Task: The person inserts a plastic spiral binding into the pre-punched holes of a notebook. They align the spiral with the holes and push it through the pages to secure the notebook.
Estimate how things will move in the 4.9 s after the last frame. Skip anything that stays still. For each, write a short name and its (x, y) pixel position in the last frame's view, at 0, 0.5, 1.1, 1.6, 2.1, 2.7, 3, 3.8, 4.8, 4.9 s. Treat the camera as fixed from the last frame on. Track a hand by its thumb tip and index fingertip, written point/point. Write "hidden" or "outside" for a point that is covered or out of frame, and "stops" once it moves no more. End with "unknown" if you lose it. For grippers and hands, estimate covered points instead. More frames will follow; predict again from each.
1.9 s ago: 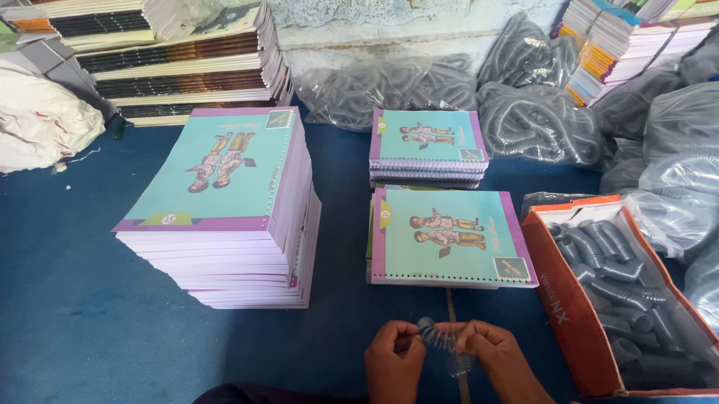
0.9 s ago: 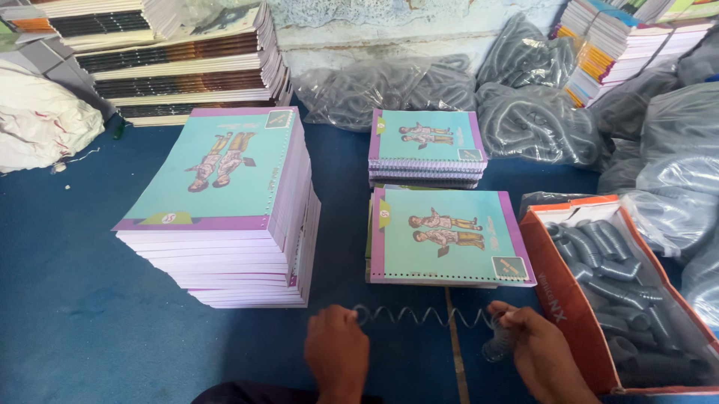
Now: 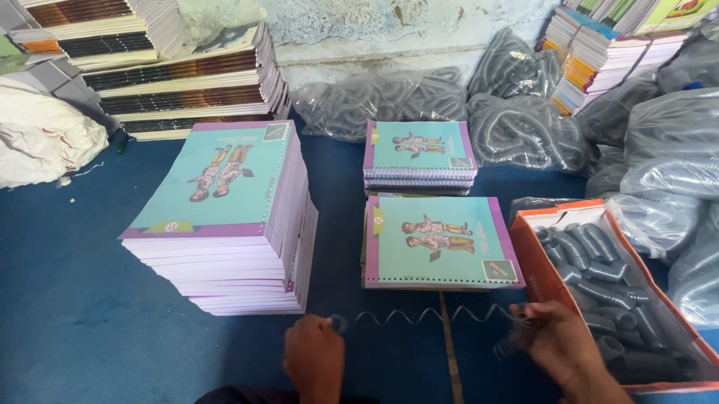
clear gray plastic spiral coil: (461, 314) (430, 342) (433, 347) (447, 352) (446, 343) (443, 346) (446, 344) (460, 309) (471, 306) (466, 307)
left hand: (327, 320)/(325, 328) (405, 334)/(401, 334) (425, 343)/(419, 350) (439, 355)/(436, 347) (414, 332)/(419, 332) (409, 340)/(416, 336) (419, 338)/(422, 336) (329, 314)/(323, 321) (305, 314)/(299, 321) (309, 313)/(304, 319)
right hand: (536, 301)/(530, 310) (435, 346)/(444, 358) (438, 340)/(435, 340) (443, 340)/(443, 346) (449, 331)/(451, 347) (453, 340)/(447, 346) (452, 337)/(449, 346) (530, 304)/(514, 303) (557, 299)/(542, 292) (535, 299)/(519, 295)

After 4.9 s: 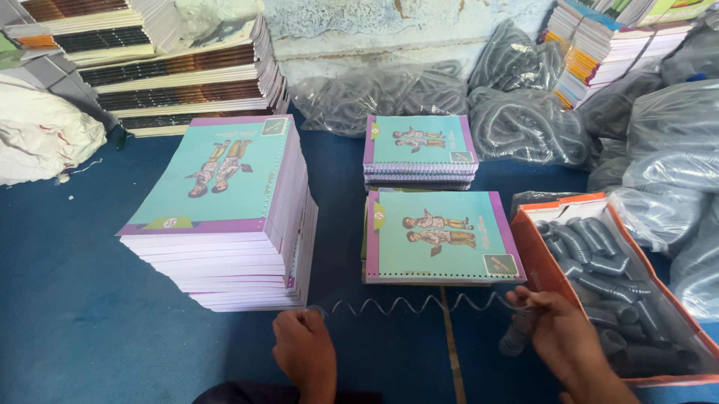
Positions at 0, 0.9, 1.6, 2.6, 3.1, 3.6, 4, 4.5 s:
clear gray plastic spiral coil: (466, 303) (441, 331) (429, 336) (449, 348) (455, 346) (448, 333) (456, 319) (452, 322)
left hand: (308, 309)/(303, 316) (408, 332)/(406, 334) (421, 335)/(415, 335) (430, 345)/(423, 329) (424, 343)/(426, 327) (391, 326)/(393, 315) (338, 314)/(341, 306) (362, 323)/(361, 314)
right hand: (536, 294)/(520, 290) (442, 344)/(456, 335) (431, 341)/(426, 329) (446, 334)/(442, 337) (458, 323)/(449, 337) (462, 321)/(453, 326) (496, 312)/(478, 310) (483, 316)/(467, 317)

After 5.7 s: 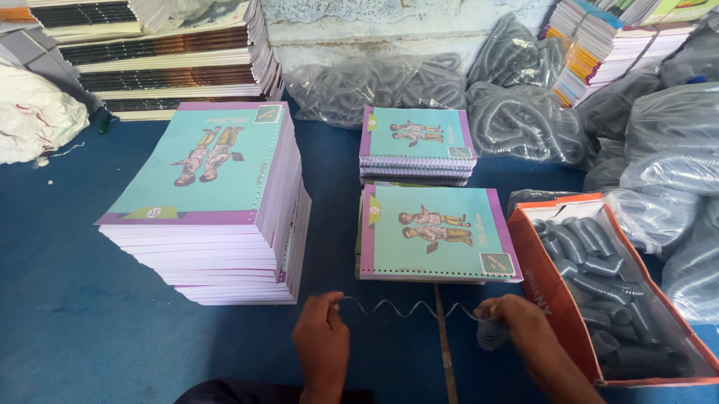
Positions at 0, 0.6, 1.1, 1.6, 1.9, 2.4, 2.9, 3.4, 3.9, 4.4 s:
clear gray plastic spiral coil: (455, 313) (449, 329) (432, 344) (430, 338) (425, 345) (419, 337) (378, 319) (313, 327) (318, 318) (330, 316)
left hand: (331, 303)/(337, 296) (398, 328)/(400, 315) (435, 357)/(422, 335) (408, 346)/(414, 330) (404, 349)/(405, 337) (399, 351)/(392, 324) (396, 324)/(392, 312) (348, 288)/(349, 277) (344, 277)/(347, 268) (341, 271)/(349, 264)
right hand: (502, 307)/(484, 310) (470, 320)/(463, 330) (433, 343)/(441, 322) (468, 316)/(489, 317) (460, 324)/(457, 330) (440, 336)/(439, 333) (414, 318)/(406, 319) (369, 290)/(363, 290) (361, 280)/(355, 283) (365, 279)/(356, 283)

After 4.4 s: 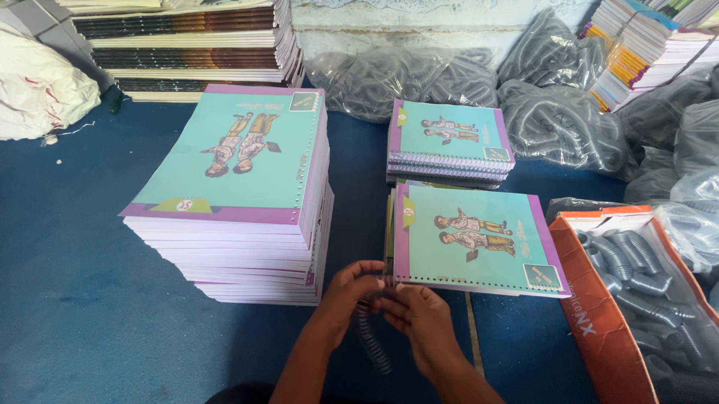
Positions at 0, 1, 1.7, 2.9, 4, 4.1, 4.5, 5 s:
clear gray plastic spiral coil: (365, 325) (359, 325) (362, 326) (358, 329) (381, 331) (382, 331) (357, 324) (354, 326)
left hand: (379, 278)/(384, 269) (380, 273)/(384, 266) (378, 271)/(384, 267) (383, 272)/(387, 269) (382, 271)/(389, 269) (381, 271)/(389, 269) (381, 273)/(388, 268) (391, 288)/(389, 268)

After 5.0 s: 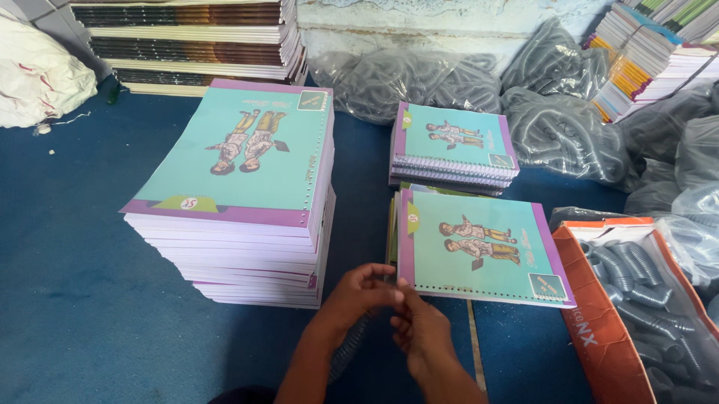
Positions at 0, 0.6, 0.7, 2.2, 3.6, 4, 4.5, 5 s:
left hand: (397, 294)/(394, 273) (390, 285)/(388, 277) (391, 286)/(388, 276) (385, 273)/(386, 280) (398, 290)/(391, 272) (398, 281)/(396, 275) (397, 275)/(399, 291) (395, 275)/(404, 293)
right hand: (401, 282)/(400, 300) (404, 290)/(400, 292) (405, 286)/(402, 293) (408, 297)/(402, 300) (412, 281)/(398, 305) stops

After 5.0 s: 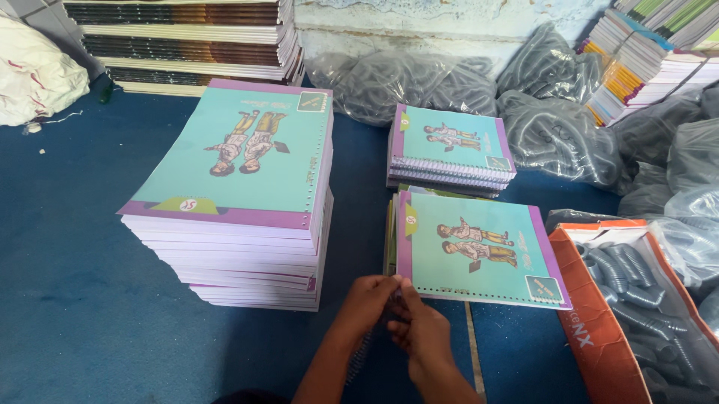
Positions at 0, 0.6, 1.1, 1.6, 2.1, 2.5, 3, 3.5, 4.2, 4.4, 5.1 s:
clear gray plastic spiral coil: (368, 333) (370, 334) (370, 335) (371, 335) (371, 332) (370, 333) (371, 334) (372, 333) (367, 325) (362, 325) (355, 327)
left hand: (396, 276)/(404, 294) (398, 275)/(404, 294) (400, 276)/(403, 297) (402, 277)/(401, 300) (398, 274)/(401, 295) (399, 274)/(401, 294) (402, 275)/(402, 296) (402, 274)/(405, 293) (398, 276)/(393, 280) (399, 282)/(387, 271) (395, 291)/(387, 265)
right hand: (406, 283)/(395, 302) (408, 294)/(399, 299) (411, 295)/(403, 296) (412, 293)/(403, 295) (411, 292)/(404, 299) (408, 294)/(401, 295) (411, 293)/(406, 303) (412, 285)/(408, 301) (404, 299)/(403, 289) (408, 294)/(408, 295) (415, 284)/(402, 302)

